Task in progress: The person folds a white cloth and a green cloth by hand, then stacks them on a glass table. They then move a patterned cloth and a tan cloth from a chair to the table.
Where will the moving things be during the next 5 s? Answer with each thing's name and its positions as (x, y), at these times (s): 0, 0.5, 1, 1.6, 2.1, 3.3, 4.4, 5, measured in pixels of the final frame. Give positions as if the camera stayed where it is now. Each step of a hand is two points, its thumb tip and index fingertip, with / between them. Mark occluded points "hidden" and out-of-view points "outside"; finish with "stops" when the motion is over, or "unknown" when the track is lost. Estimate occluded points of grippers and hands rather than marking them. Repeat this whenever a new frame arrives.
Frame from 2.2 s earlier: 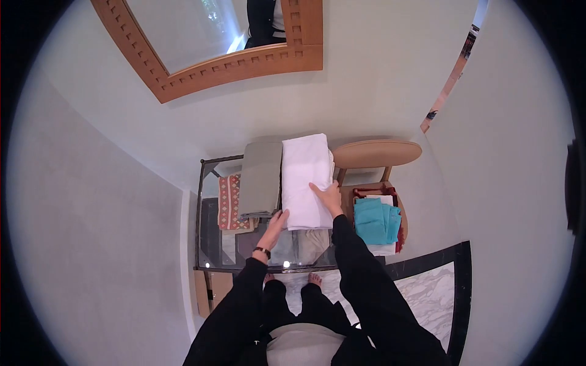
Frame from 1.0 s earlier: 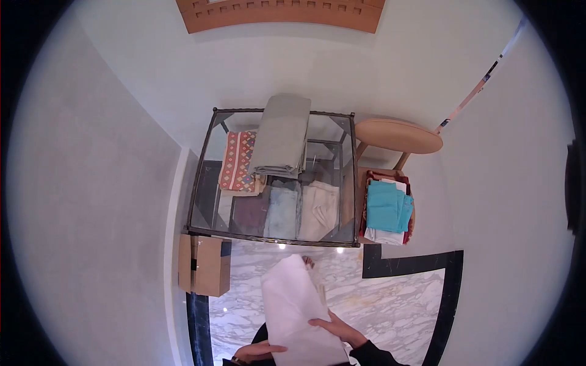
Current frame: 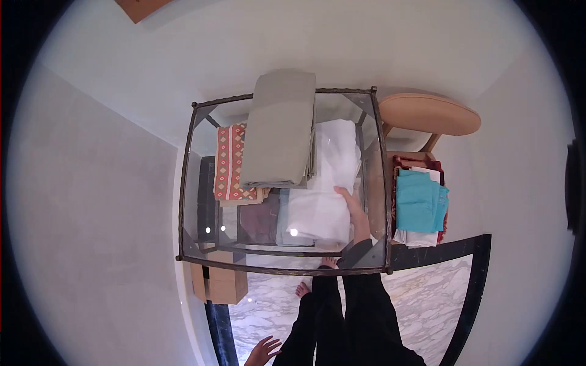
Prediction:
folded white cloth: (326, 181) (335, 166) (339, 168) stops
folded gray-green cloth: (279, 130) (279, 130) (279, 130) (288, 137) (282, 298) (288, 224) (283, 157) (285, 160)
left hand: (262, 343)/(272, 336) (268, 324)/(272, 322) (248, 186)/(238, 172) (272, 149)/(270, 156) (259, 324)/(261, 307) (267, 277)/(277, 270) (281, 282)/(289, 276) (284, 311)/(291, 309)
right hand: (338, 187)/(334, 186) (351, 169)/(357, 158) (350, 196)/(365, 181) (326, 300)/(316, 290) (326, 294)/(306, 294) (304, 205)/(296, 208) (291, 162)/(302, 142) (242, 213)/(245, 193)

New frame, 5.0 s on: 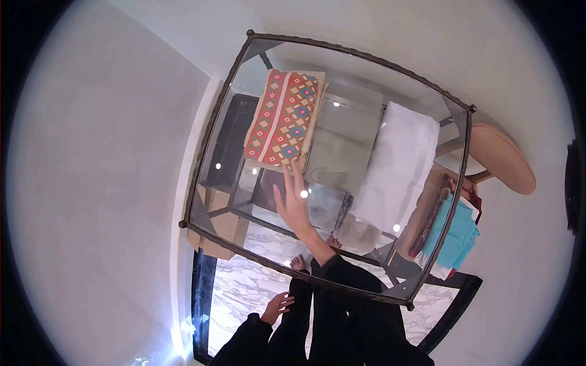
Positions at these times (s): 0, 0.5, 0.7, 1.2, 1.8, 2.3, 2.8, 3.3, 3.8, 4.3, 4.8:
red diamond-patterned cloth: (283, 119) (278, 119) (278, 121) (266, 178) (266, 215) (267, 250) (283, 315) outside hidden hidden hidden
tan cloth: (318, 117) (315, 117) (317, 114) (302, 167) (301, 191) (299, 215) (307, 276) (391, 337) (499, 262) (470, 238) (465, 236)
left hand: (283, 295)/(289, 293) (280, 306)/(284, 301) (282, 305)/(287, 300) (281, 312)/(285, 309) (270, 314)/(274, 311) (260, 320)/(264, 317) (263, 317)/(266, 314) (266, 312)/(269, 310) (274, 303)/(276, 301) (294, 298)/(297, 296) (275, 299)/(276, 298)
right hand: (277, 187)/(288, 165) (276, 147)/(311, 156) (277, 151)/(305, 151) (267, 208)/(276, 201) (266, 226)/(297, 228) (273, 253)/(275, 248) (287, 302)/(287, 291) (362, 358)/(360, 349) (477, 276)/(496, 270) (444, 254)/(466, 243) (462, 257)/(468, 251)

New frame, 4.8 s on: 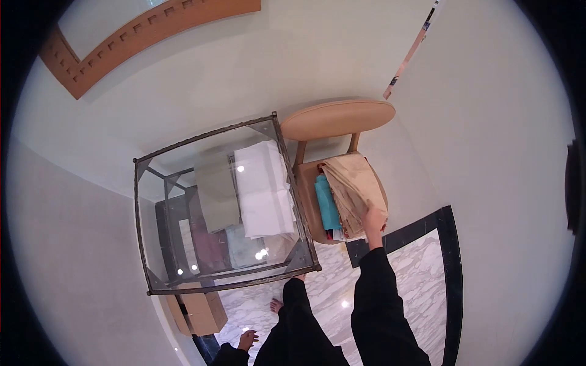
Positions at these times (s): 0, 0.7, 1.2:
tan cloth: (356, 192) (394, 185) (393, 234)
left hand: (253, 331)/(256, 331) (279, 319)/(280, 325) (361, 314)/(356, 277)
right hand: (364, 207)/(367, 200) (431, 157)/(425, 149) (497, 146)/(458, 125)

